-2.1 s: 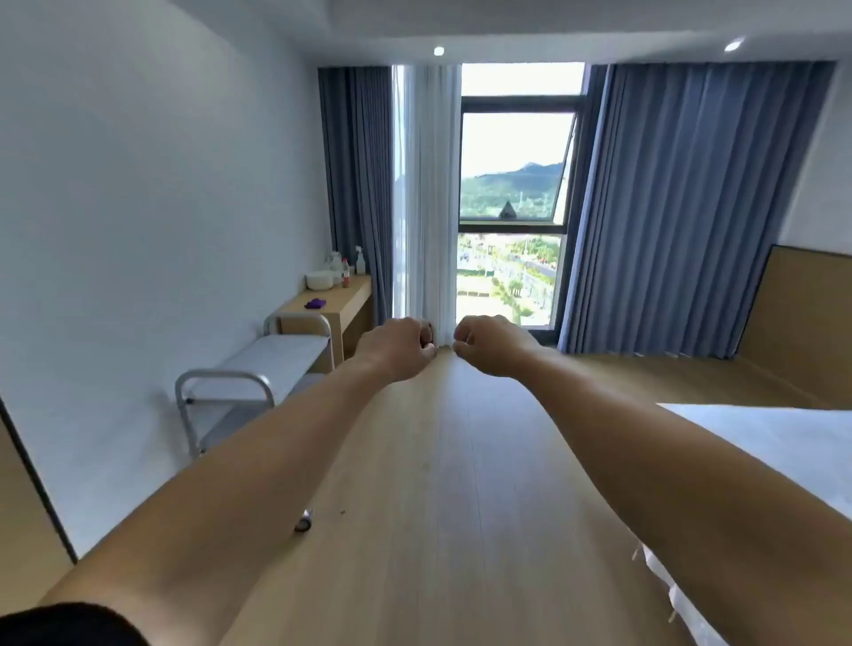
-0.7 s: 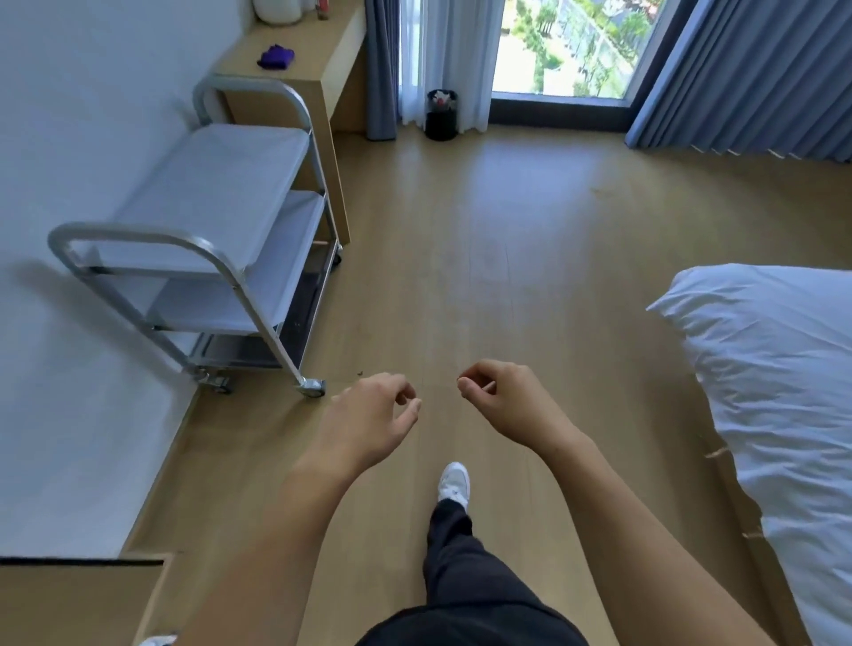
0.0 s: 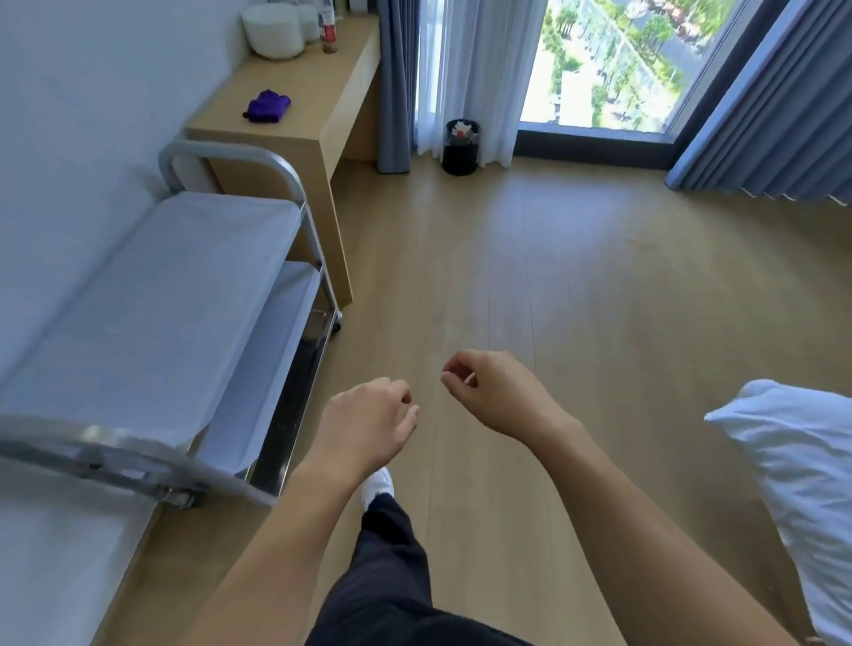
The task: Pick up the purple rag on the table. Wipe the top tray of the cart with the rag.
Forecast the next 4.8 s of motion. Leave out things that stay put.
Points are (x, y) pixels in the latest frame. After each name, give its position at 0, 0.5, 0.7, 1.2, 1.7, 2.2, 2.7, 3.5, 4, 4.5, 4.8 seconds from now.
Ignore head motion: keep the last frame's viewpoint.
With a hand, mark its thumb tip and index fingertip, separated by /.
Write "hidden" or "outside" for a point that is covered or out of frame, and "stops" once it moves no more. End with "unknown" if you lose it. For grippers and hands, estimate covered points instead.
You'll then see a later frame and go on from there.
purple rag: (268, 107) (268, 107) (268, 107) (268, 107) (268, 107) (268, 107) (268, 107) (265, 108) (266, 149) (263, 165) (271, 223)
left hand: (418, 403)/(408, 401) (374, 235)/(370, 239) (377, 204)/(373, 209) (394, 117)/(388, 124) (389, 71)/(386, 78) (374, 41)/(372, 48) (317, 40)/(316, 47) (279, 93)/(277, 99) (285, 111)/(285, 117) (293, 158)/(294, 161) (298, 212)/(301, 217)
right hand: (448, 375)/(447, 378) (396, 225)/(398, 233) (397, 189)/(399, 198) (413, 101)/(412, 109) (403, 60)/(404, 69) (385, 30)/(386, 38) (320, 29)/(320, 37) (270, 85)/(261, 90) (277, 129)/(260, 124) (277, 138)/(258, 135) (285, 194)/(265, 195)

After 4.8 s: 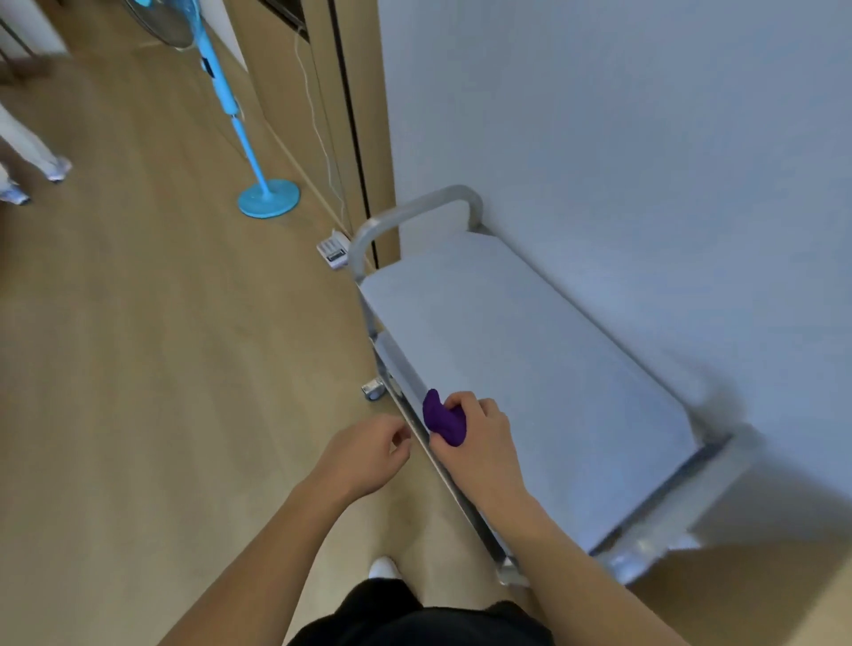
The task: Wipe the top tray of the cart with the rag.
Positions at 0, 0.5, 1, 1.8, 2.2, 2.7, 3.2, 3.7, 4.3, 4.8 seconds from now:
purple rag: (446, 418) (416, 331) (420, 305) (436, 330) (430, 318) (427, 321) (421, 314) (418, 323) (423, 316) (425, 327)
left hand: (407, 438)/(408, 443) (381, 323)/(382, 328) (385, 283)/(389, 285) (359, 299)/(375, 298) (357, 301)/(376, 299) (402, 292)/(408, 289) (405, 290)/(410, 282) (403, 294)/(402, 281) (415, 279)/(419, 275) (381, 292)/(395, 284)
right hand: (434, 436)/(443, 407) (404, 325)/(414, 311) (410, 299)/(424, 286) (418, 324)/(440, 295) (399, 296)/(422, 288) (429, 311)/(444, 310) (423, 298)/(443, 288) (420, 310)/(451, 311) (427, 292)/(432, 288) (413, 299)/(430, 296)

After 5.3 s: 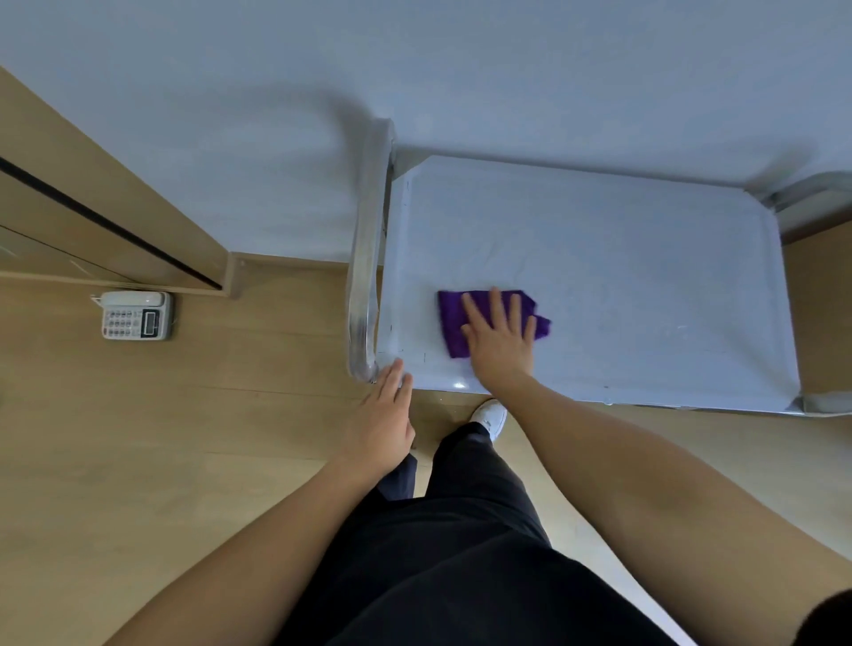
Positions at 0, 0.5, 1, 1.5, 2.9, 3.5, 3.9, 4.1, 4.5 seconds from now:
purple rag: (489, 322) (475, 335) (484, 346) (479, 299) (445, 216) (449, 237) (473, 336) (474, 335) (499, 347)
left hand: (405, 413)/(408, 368) (405, 409)/(408, 364) (419, 362)/(407, 323) (440, 356)/(408, 320) (437, 364)/(405, 327) (427, 361)/(406, 323) (424, 360)/(409, 317) (428, 360)/(412, 316) (460, 370)/(456, 327)
right hand: (470, 327)/(472, 297) (455, 342)/(458, 309) (466, 360)/(461, 331) (458, 317)/(455, 287) (424, 231)/(424, 206) (427, 248)/(426, 223) (454, 358)/(449, 323) (454, 353)/(449, 319) (480, 364)/(478, 331)

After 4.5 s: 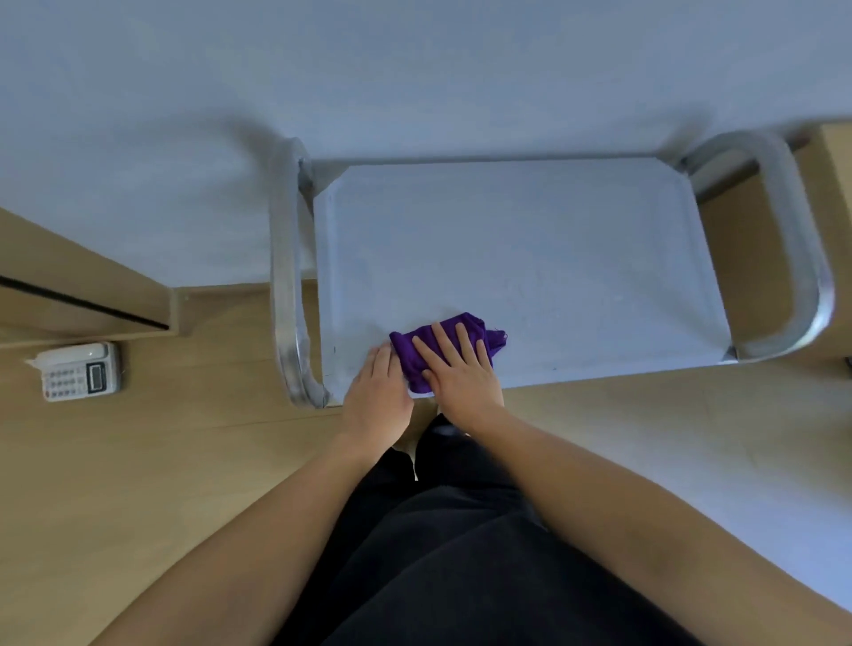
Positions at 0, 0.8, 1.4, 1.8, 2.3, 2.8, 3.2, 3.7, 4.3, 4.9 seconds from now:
purple rag: (445, 349) (644, 335) (638, 332) (641, 332) (685, 313) (657, 311) (540, 329) (555, 313) (526, 305) (484, 297)
left hand: (407, 380)/(397, 338) (572, 377)/(572, 341) (589, 390)/(588, 349) (585, 393)/(582, 351) (586, 391)/(584, 350) (534, 379)/(538, 350) (490, 380)/(495, 342) (436, 362)/(451, 331) (429, 372)/(448, 330) (426, 371)/(444, 329)
right hand: (428, 369)/(422, 336) (627, 343)/(624, 314) (625, 345)/(619, 314) (615, 344)/(614, 312) (655, 322)/(659, 291) (634, 322)/(638, 291) (518, 354)/(514, 321) (522, 326)/(531, 293) (498, 317)/(502, 283) (457, 317)/(454, 283)

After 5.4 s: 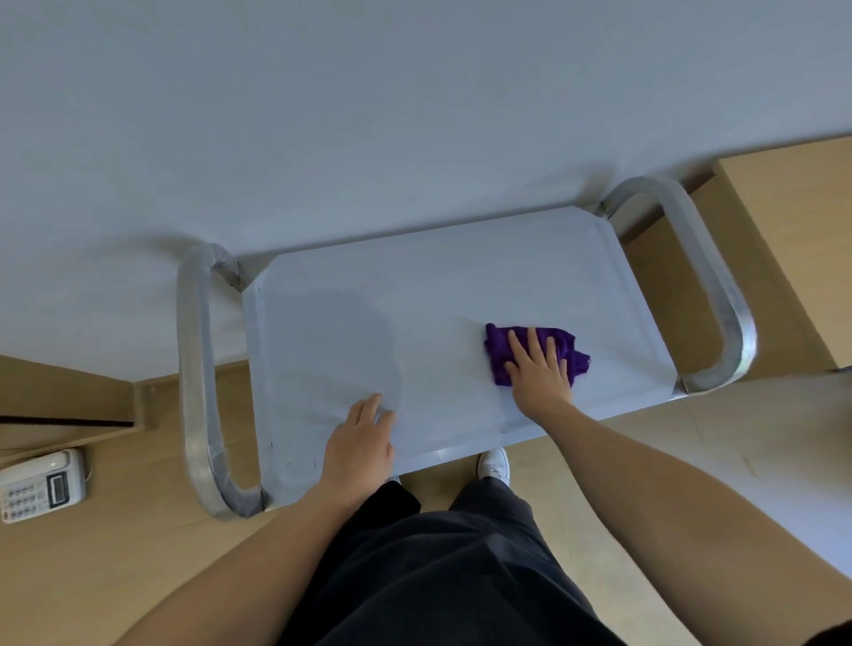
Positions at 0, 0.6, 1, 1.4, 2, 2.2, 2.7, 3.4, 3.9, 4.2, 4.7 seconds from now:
purple rag: (532, 356) (622, 331) (563, 310) (530, 315) (528, 294) (536, 278) (523, 285) (534, 282) (563, 277) (522, 295) (469, 303)
left hand: (380, 438)/(388, 414) (500, 386)/(508, 359) (521, 383)/(511, 352) (513, 394)/(507, 353) (521, 380)/(508, 355) (522, 368)/(509, 337) (515, 367)/(506, 332) (516, 370)/(508, 333) (456, 390)/(448, 359) (383, 406)/(380, 375) (328, 424)/(320, 392)
right hand: (511, 360)/(515, 332) (603, 334)/(601, 309) (554, 326)/(538, 301) (522, 343)/(502, 312) (514, 317)/(498, 292) (531, 298)/(513, 279) (515, 309)/(497, 288) (527, 302)/(511, 283) (543, 291)/(534, 269) (497, 311)/(492, 283) (445, 322)/(450, 292)

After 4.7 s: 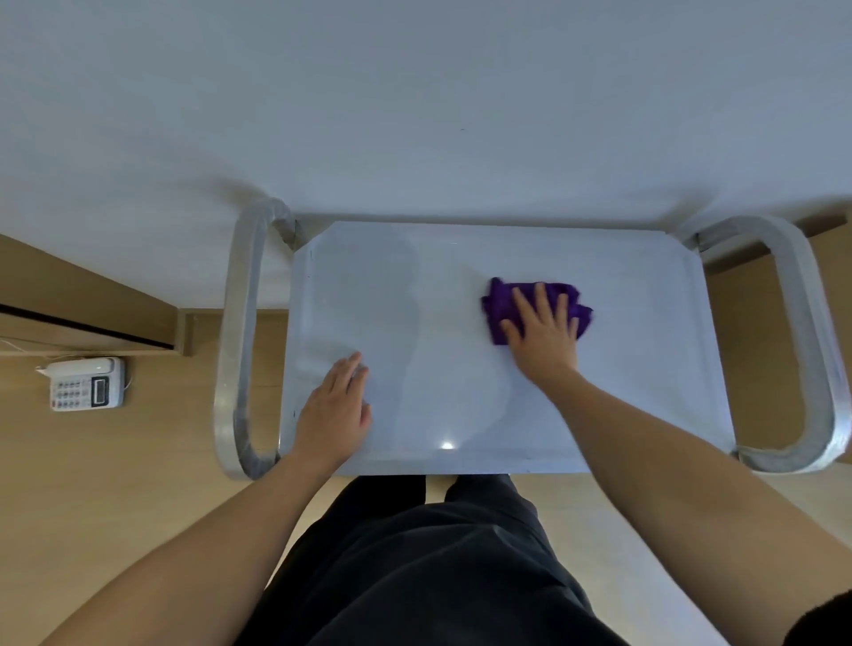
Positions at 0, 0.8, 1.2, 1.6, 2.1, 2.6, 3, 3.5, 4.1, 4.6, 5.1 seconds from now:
purple rag: (535, 310) (471, 321) (458, 303) (390, 300) (348, 289) (350, 269) (415, 246) (480, 260) (548, 315) (610, 308) (605, 303)
left hand: (366, 403)/(363, 368) (364, 403)/(363, 365) (364, 400)/(365, 361) (366, 399)/(365, 361) (366, 398)/(364, 362) (367, 398)/(365, 363) (368, 401)/(366, 366) (366, 399)/(367, 360) (398, 395)/(393, 368) (503, 398)/(505, 370) (528, 388)/(525, 361)
right hand: (505, 325)/(517, 293) (430, 341)/(438, 310) (427, 315)/(441, 287) (361, 326)/(360, 298) (319, 322)/(309, 295) (317, 291)/(313, 266) (381, 254)/(384, 228) (453, 264)/(456, 241) (521, 319)/(520, 294) (591, 323)/(582, 297) (588, 324)/(574, 297)

